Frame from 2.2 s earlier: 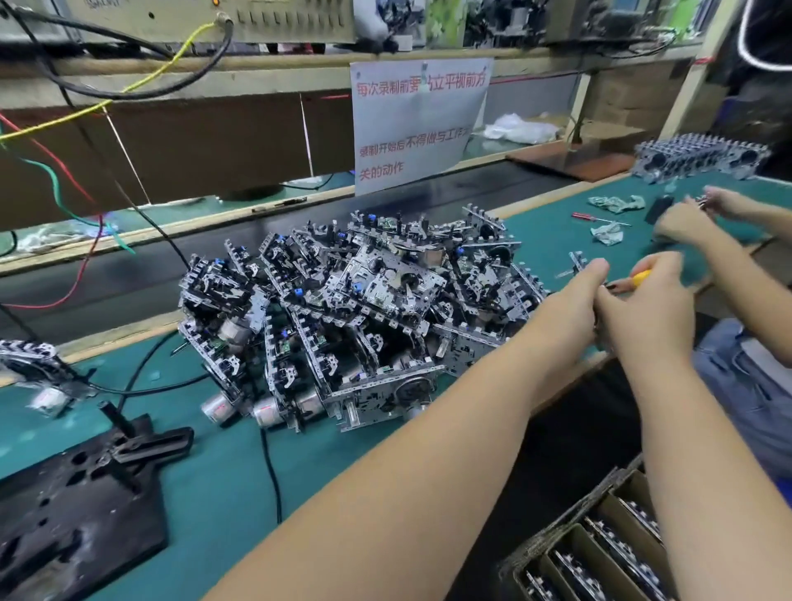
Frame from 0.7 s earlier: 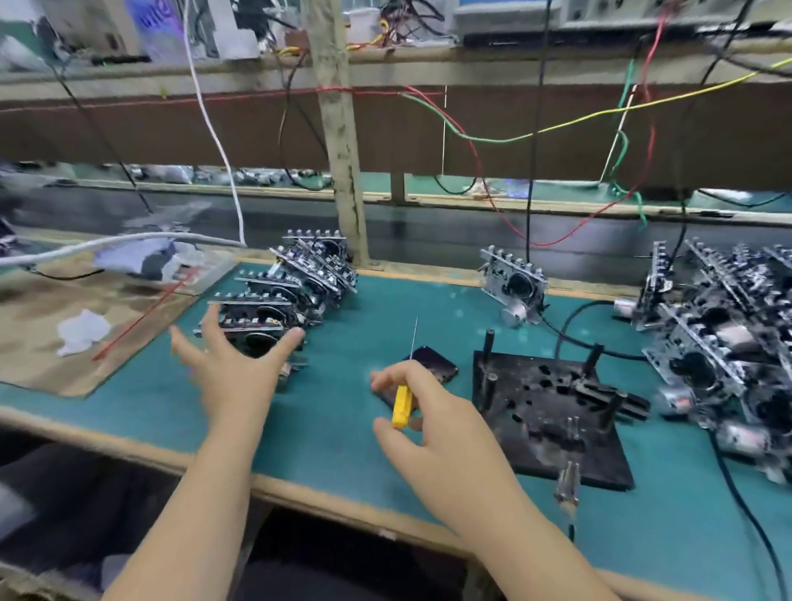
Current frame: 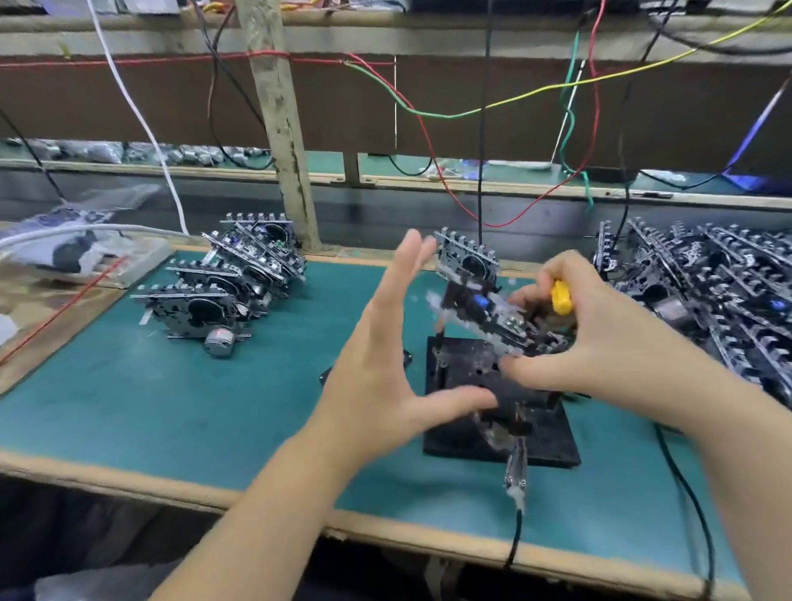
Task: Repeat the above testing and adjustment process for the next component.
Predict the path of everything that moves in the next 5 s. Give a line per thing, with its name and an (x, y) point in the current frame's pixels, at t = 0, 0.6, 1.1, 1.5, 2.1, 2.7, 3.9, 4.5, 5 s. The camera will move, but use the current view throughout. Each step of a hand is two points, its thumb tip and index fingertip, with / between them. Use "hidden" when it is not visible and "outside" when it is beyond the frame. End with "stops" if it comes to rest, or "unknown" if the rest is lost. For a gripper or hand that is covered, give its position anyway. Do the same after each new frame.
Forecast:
yellow-handled screwdriver: (561, 295) (537, 321) (557, 314) (581, 312) (588, 317) (601, 338) (619, 323) (603, 356) (606, 359)
black test cassette: (337, 373) (337, 373) (337, 373) (337, 373) (524, 326) (530, 332) (518, 301) (522, 307) (541, 319)
metal cassette deck mechanism: (497, 317) (495, 349) (500, 349) (502, 349) (507, 360) (513, 360) (513, 355) (510, 358) (515, 362)
metal clip connector with cable: (516, 471) (516, 471) (516, 471) (516, 471) (516, 471) (516, 471) (517, 400) stops
left hand: (489, 383)/(410, 233) (453, 380)/(450, 271) (450, 373)/(453, 275) (441, 384)/(422, 291) (495, 333)/(505, 319) (477, 370)/(510, 318) (522, 399)/(513, 335) (526, 409)/(511, 340) (530, 414)/(510, 343)
right hand: (500, 373)/(529, 305) (516, 394)/(516, 325) (534, 389)/(543, 323) (549, 393)/(561, 322) (554, 392)/(570, 330) (568, 324)/(587, 335) (587, 305)/(579, 312) (570, 332)/(562, 339) (580, 337)/(577, 348)

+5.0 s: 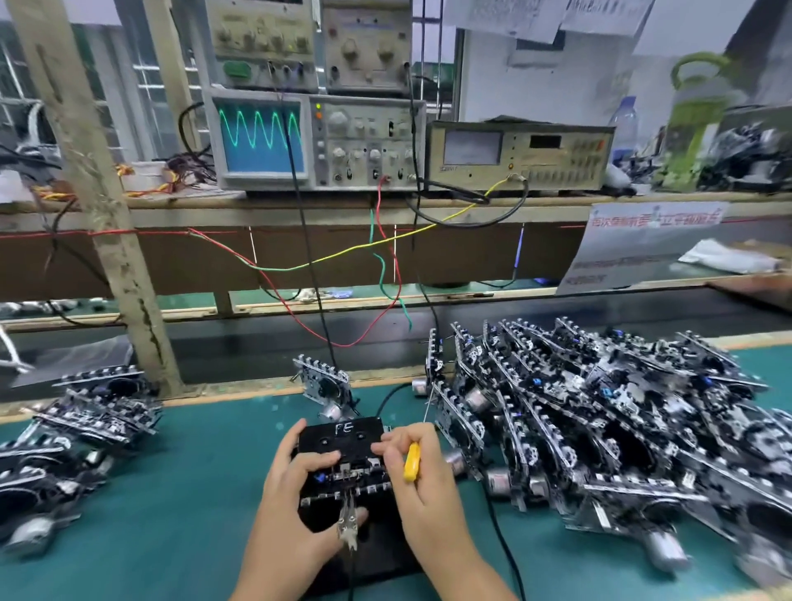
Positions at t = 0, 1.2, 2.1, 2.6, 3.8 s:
yellow-handled screwdriver: (412, 459) (413, 465) (407, 463) (394, 476) outside
black test cassette: (342, 441) (343, 442) (349, 443) (264, 437) (223, 535)
metal cassette deck mechanism: (346, 478) (350, 480) (354, 477) (341, 470) (729, 302)
metal clip connector with cable: (348, 520) (348, 521) (356, 590) stops
left hand: (368, 526)/(345, 460) (370, 527)/(347, 460) (358, 454)/(338, 455) (288, 442)/(250, 441) (747, 279)/(758, 279)
right hand: (389, 444)/(391, 454) (379, 489)/(397, 456) (370, 499)/(385, 446) (381, 499)/(375, 446) (713, 302)/outside

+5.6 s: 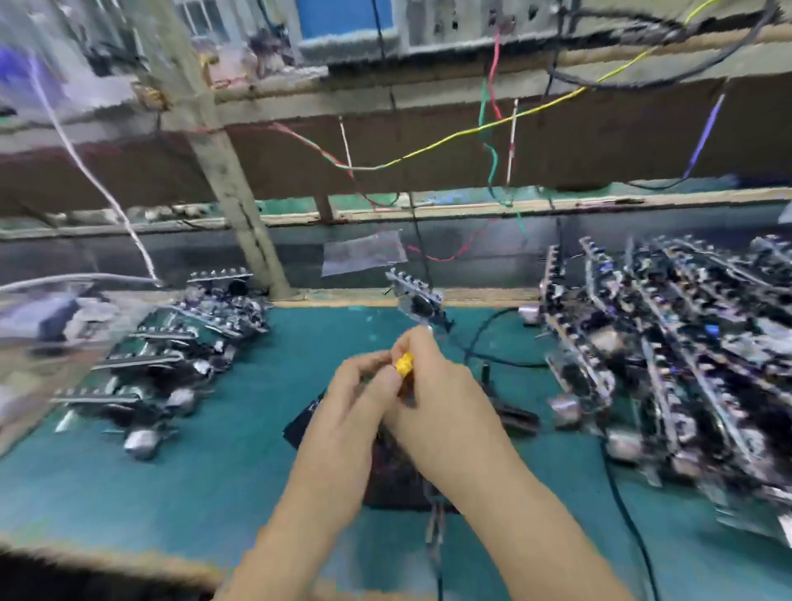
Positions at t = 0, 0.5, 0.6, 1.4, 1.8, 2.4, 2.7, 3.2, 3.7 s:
yellow-handled screwdriver: (405, 363) (311, 408) (316, 412) (458, 353) (455, 365) (488, 355) (489, 356) (502, 356) (502, 371)
black test cassette: (304, 424) (304, 424) (304, 424) (304, 424) (304, 424) (304, 424) (325, 369) (421, 379) (425, 377)
metal cassette deck mechanism: (114, 418) (104, 415) (106, 413) (361, 407) (366, 410) (390, 410) (391, 412) (394, 430) (393, 430)
left hand: (398, 371)/(408, 350) (174, 399)/(70, 382) (168, 399)/(77, 377) (389, 432)/(365, 303) (388, 430)/(377, 304) (367, 448)/(347, 350) (333, 393)/(324, 364) (423, 401)/(426, 375) (409, 422)/(431, 376)
right hand: (389, 373)/(398, 359) (285, 422)/(299, 418) (288, 425)/(303, 423) (440, 431)/(444, 360) (435, 441)/(438, 370) (476, 443)/(476, 365) (474, 447)/(472, 365) (469, 378)/(487, 363) (460, 368)/(486, 375)

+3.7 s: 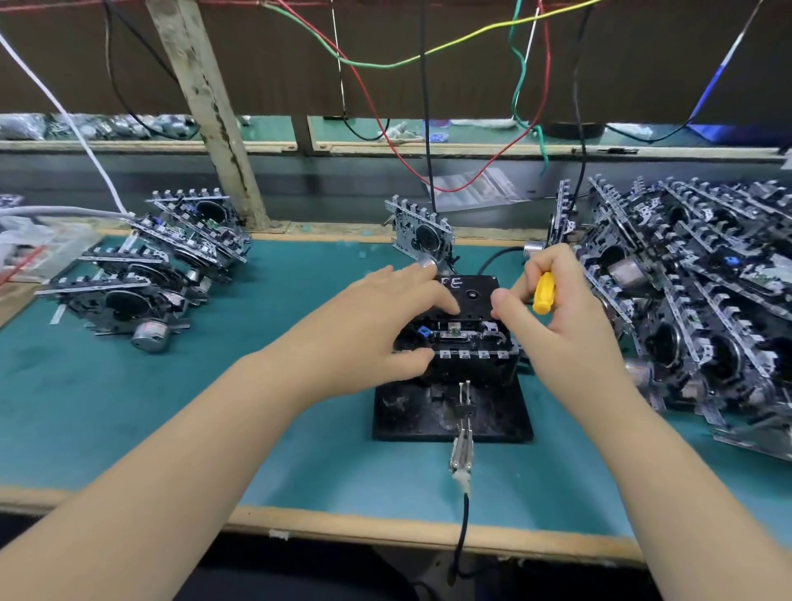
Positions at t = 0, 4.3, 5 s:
yellow-handled screwdriver: (544, 291) (653, 347) (677, 327)
black test cassette: (458, 299) (468, 288) (506, 278)
metal cassette deck mechanism: (458, 337) (506, 326) (552, 308)
metal clip connector with cable: (462, 452) (457, 386) (460, 422)
left hand: (431, 349)/(455, 303) (463, 392)/(469, 313) (523, 348)/(523, 228)
right hand: (494, 290)/(528, 295) (629, 321)/(622, 280) (639, 307)/(643, 301)

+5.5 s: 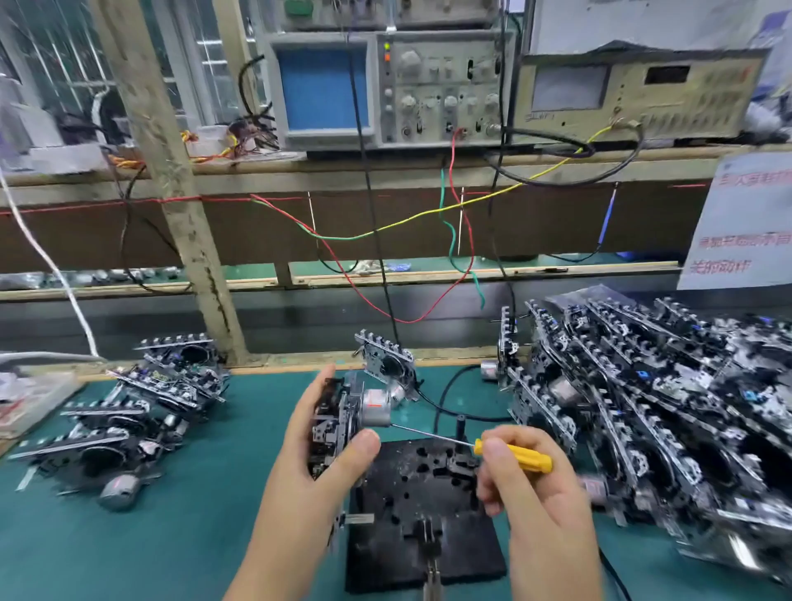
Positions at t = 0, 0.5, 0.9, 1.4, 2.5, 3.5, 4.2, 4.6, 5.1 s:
yellow-handled screwdriver: (505, 454) (502, 459) (506, 463) (520, 462) (528, 439) (536, 442) (533, 443) (540, 442) (592, 429)
black test cassette: (324, 415) (316, 420) (315, 424) hidden hidden hidden hidden hidden (443, 422)
metal cassette deck mechanism: (346, 434) (335, 439) (335, 444) (332, 465) (341, 473) (350, 486) (346, 486) (358, 479) (448, 460)
left hand: (376, 450)/(338, 362) (364, 454)/(326, 367) (365, 456)/(325, 371) (343, 443)/(349, 393) (375, 467)/(337, 372) (367, 480)/(351, 382) (363, 462)/(349, 384) (378, 461)/(360, 378) (475, 493)/(451, 377)
right hand: (491, 458)/(479, 446) (487, 465)/(473, 454) (490, 468)/(475, 459) (500, 461)/(489, 464) (502, 420)/(514, 447) (518, 425)/(522, 445) (514, 429)/(512, 446) (522, 429)/(520, 441) (583, 409)/(561, 406)

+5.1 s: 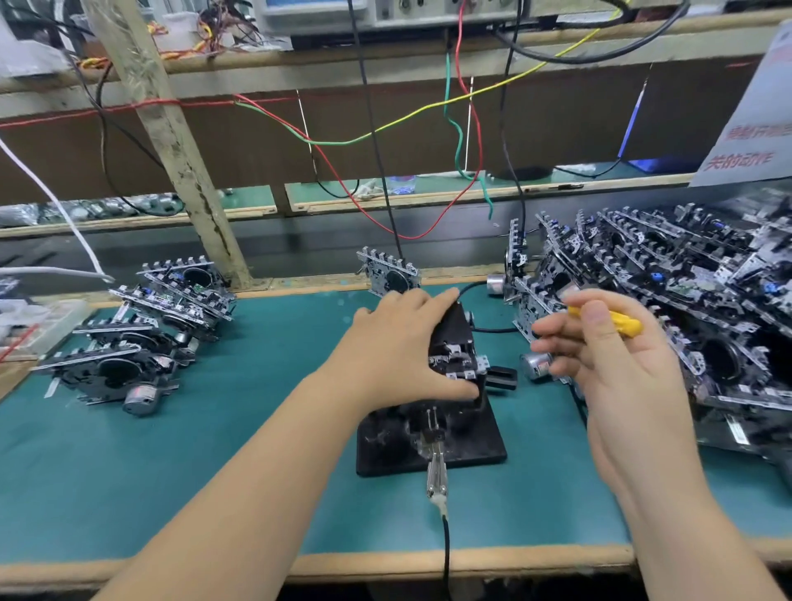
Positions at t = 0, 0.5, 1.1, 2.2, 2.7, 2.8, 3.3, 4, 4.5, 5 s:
yellow-handled screwdriver: (601, 318) (520, 331) (504, 359) (502, 360) (495, 358) (494, 351) (499, 351) stops
black test cassette: (448, 327) (433, 332) (416, 334) (418, 336) (418, 332) (417, 328) (423, 325) stops
metal cassette deck mechanism: (453, 362) (441, 362) (426, 367) (423, 372) (425, 368) (425, 363) (430, 360) stops
metal clip connector with cable: (437, 477) (437, 477) (428, 409) (430, 414) (429, 409) (430, 400) (434, 395) stops
left hand: (479, 389)/(456, 284) (467, 369)/(443, 281) (447, 409)/(417, 350) (450, 415)/(419, 348) (450, 412)/(416, 347) (446, 402)/(417, 343) (453, 402)/(423, 341) (453, 401)/(424, 343) (452, 400)/(423, 342) (461, 404)/(422, 339)
right hand: (593, 300)/(570, 299) (482, 331)/(493, 326) (462, 389)/(482, 360) (459, 391)/(472, 353) (481, 383)/(457, 335) (482, 378)/(459, 331) (464, 378)/(466, 331) (453, 369)/(474, 340) stops

